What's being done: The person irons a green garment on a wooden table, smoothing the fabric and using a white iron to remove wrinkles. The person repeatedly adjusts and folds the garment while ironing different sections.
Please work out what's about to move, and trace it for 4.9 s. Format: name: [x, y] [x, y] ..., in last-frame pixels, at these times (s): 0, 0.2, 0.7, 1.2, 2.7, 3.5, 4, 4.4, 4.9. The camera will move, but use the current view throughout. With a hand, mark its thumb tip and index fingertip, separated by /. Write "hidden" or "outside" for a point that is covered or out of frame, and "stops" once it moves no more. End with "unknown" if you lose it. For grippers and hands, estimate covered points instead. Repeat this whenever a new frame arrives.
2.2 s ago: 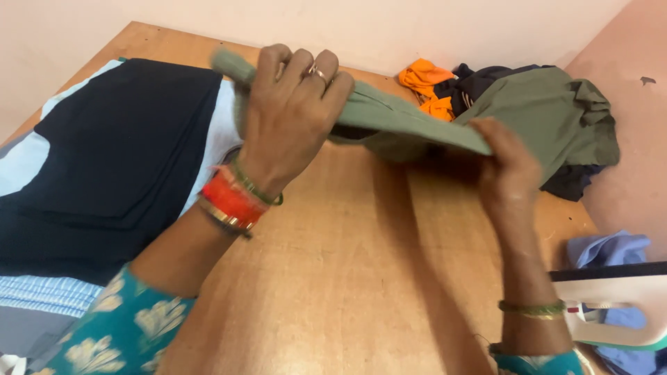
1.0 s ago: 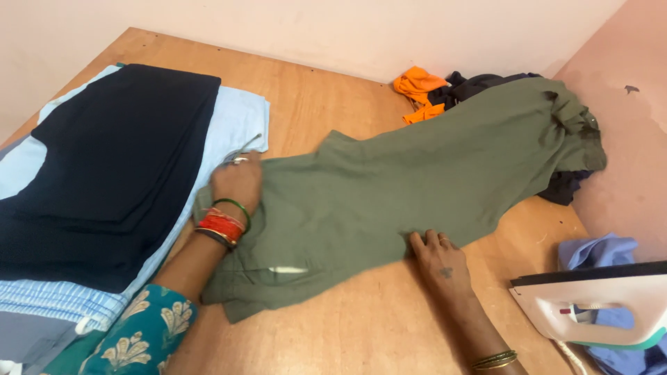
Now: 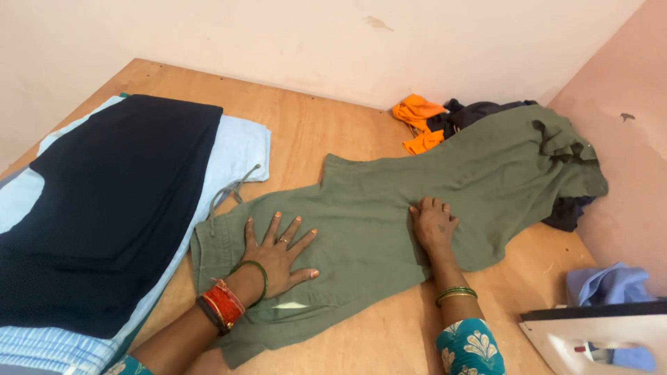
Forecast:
olive green trousers: [396, 217] [399, 220] [408, 226] [414, 229] [405, 237] [405, 224] [401, 232] [404, 225] [411, 230]
left hand: [317, 273]/[313, 232] [324, 287]/[319, 240] [337, 308]/[326, 266] [342, 316]/[337, 266] [310, 305]/[303, 262] [310, 291]/[307, 250] [303, 282]/[305, 244] [302, 281]/[305, 243] [306, 310]/[312, 261]
right hand: [411, 209]/[423, 207] [426, 213]/[437, 210] [321, 259]/[318, 223] [425, 222]/[436, 205] [301, 278]/[301, 237] [332, 219]/[339, 194] [415, 225]/[429, 206] [392, 269]/[403, 240] [463, 245]/[472, 243]

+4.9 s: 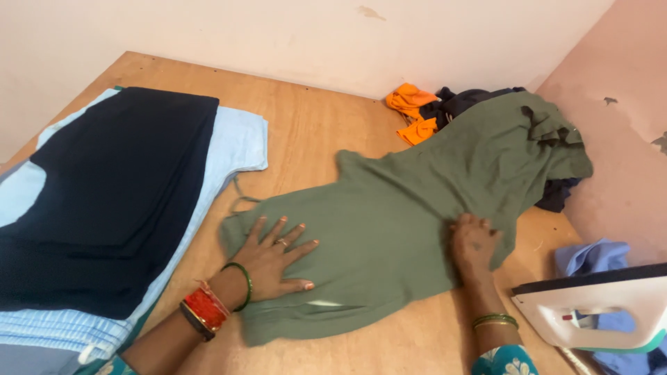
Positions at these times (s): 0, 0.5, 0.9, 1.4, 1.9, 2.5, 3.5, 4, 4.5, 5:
olive green trousers: [406, 214] [420, 218] [423, 221] [408, 215] [416, 206] [423, 200] [407, 213] [377, 240] [373, 237] [350, 247]
white and teal iron: [594, 309] [594, 309] [600, 305] [467, 239] [334, 223] [380, 223] [376, 275] [389, 201] [385, 190] [409, 270]
left hand: [311, 287]/[314, 244] [319, 288]/[323, 251] [318, 288]/[323, 252] [320, 279]/[321, 219] [306, 234]/[296, 197] [304, 247]/[304, 223] [310, 249]/[326, 219] [317, 227]/[315, 203] [301, 206]/[286, 201] [243, 223]/[241, 195]
right hand: [456, 227]/[464, 225] [417, 274]/[424, 244] [579, 320]/[663, 334] [472, 263]/[500, 230] [332, 206]/[319, 173] [380, 197]/[372, 170] [381, 254]/[361, 221] [391, 178]/[381, 155] [386, 168]/[376, 147] [412, 243]/[399, 213]

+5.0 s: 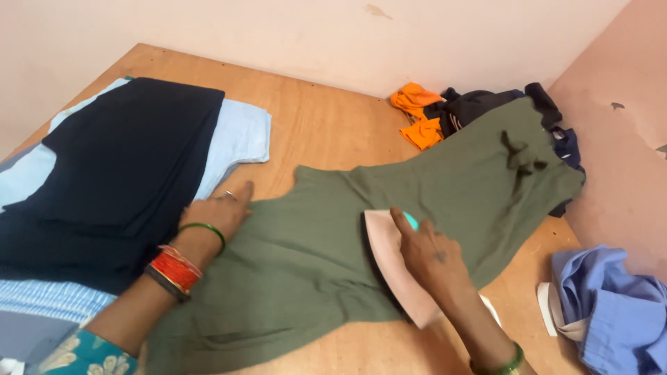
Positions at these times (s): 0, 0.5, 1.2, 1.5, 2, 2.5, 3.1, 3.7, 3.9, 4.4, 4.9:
olive green trousers: [349, 240] [348, 243] [339, 208] [339, 240] [349, 235] [329, 239] [337, 231] [340, 237] [341, 237] [324, 245] [318, 225]
white and teal iron: [404, 262] [416, 239] [365, 265] [370, 195] [411, 197] [458, 262] [370, 214] [386, 189] [422, 207] [468, 286] [395, 269]
left hand: [248, 212]/[247, 186] [322, 351]/[317, 320] [305, 223]/[308, 199] [306, 220]/[305, 195] [299, 209]/[298, 194] [248, 214]/[242, 204] [331, 244]/[322, 204] [320, 224]/[317, 200] [316, 222]/[314, 200] [265, 226]/[287, 210] [329, 261]/[316, 254]
right hand: [408, 238]/[397, 208] [416, 214]/[410, 188] [371, 247]/[354, 215] [369, 168]/[361, 146] [413, 170]/[409, 153] [462, 239]/[455, 211] [373, 188]/[361, 165] [388, 165]/[379, 145] [428, 182]/[420, 161] [469, 262]/[460, 227] [401, 248]/[389, 213]

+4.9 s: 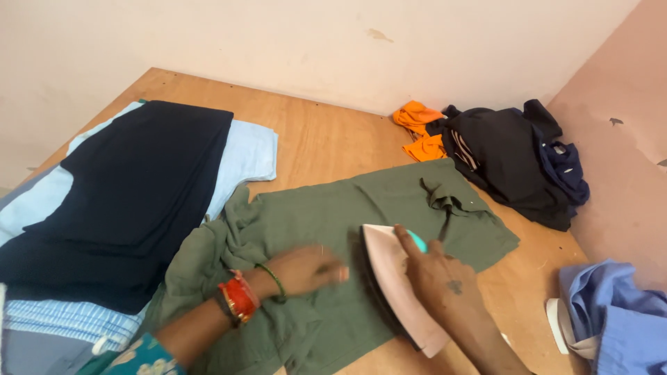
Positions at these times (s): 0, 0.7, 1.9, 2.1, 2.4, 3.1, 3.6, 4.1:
olive green trousers: [328, 240] [330, 256] [329, 259] [329, 260] [336, 266] [320, 262] [318, 249] [324, 248]
white and teal iron: [406, 283] [364, 223] [372, 223] [379, 211] [412, 218] [433, 270] [513, 261] [591, 311]
left hand: [340, 275]/[327, 268] [323, 231]/[304, 205] [313, 252]/[307, 223] [305, 243]/[298, 216] [300, 240]/[298, 220] [288, 234]/[287, 224] [343, 281]/[347, 250] [337, 271]/[342, 243]
right hand: [412, 262]/[399, 227] [364, 194]/[353, 175] [372, 196]/[362, 175] [378, 182]/[372, 165] [411, 189]/[406, 174] [435, 247]/[429, 209] [529, 274]/[552, 266] [586, 335]/[629, 343]

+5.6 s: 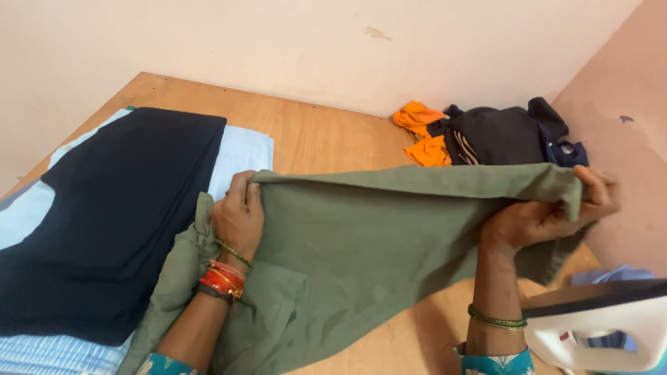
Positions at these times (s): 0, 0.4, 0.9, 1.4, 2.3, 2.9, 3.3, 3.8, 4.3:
olive green trousers: [339, 250] [324, 251] [316, 257] [315, 254] [317, 262] [317, 270] [320, 269] [318, 268] [326, 230]
white and teal iron: [599, 326] [599, 326] [599, 326] [599, 326] [599, 326] [599, 326] [599, 326] [563, 288] [334, 288]
left hand: [256, 182]/[255, 175] [283, 194]/[269, 170] [304, 236]/[296, 207] [308, 241]/[303, 211] [308, 237]/[300, 205] [319, 257]/[313, 224] [321, 273]/[316, 238] [322, 243]/[310, 213] [278, 203]/[271, 188]
right hand: [567, 180]/[572, 170] [446, 166]/[460, 146] [463, 222]/[476, 225] [473, 239]/[494, 236] [347, 203]/[351, 182] [388, 261]/[393, 236] [500, 317]/[519, 291] [561, 315]/[598, 315] [340, 272]/[333, 242]

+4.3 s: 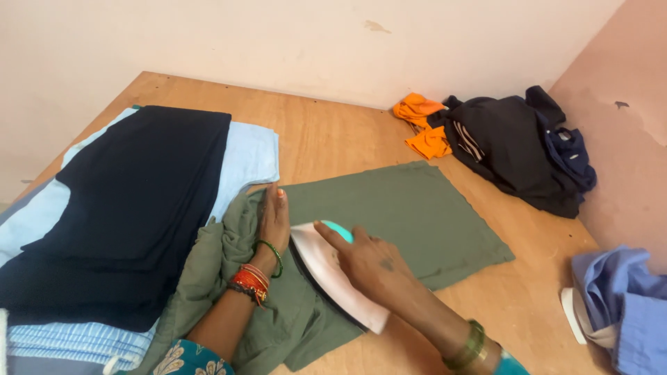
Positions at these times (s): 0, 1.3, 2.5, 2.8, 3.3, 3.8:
olive green trousers: [328, 219] [331, 259] [323, 280] [329, 272] [330, 271] [310, 270]
white and teal iron: [339, 271] [392, 266] [362, 271] [384, 216] [458, 245] [445, 267]
left hand: [282, 195]/[275, 182] [329, 250]/[321, 221] [317, 257]/[311, 227] [321, 254]/[312, 226] [310, 275]/[316, 250] [279, 267]/[288, 257]
right hand: [344, 256]/[336, 229] [404, 253]/[382, 217] [367, 249]/[345, 219] [386, 191]/[377, 166] [460, 224]/[449, 195] [449, 252]/[436, 216]

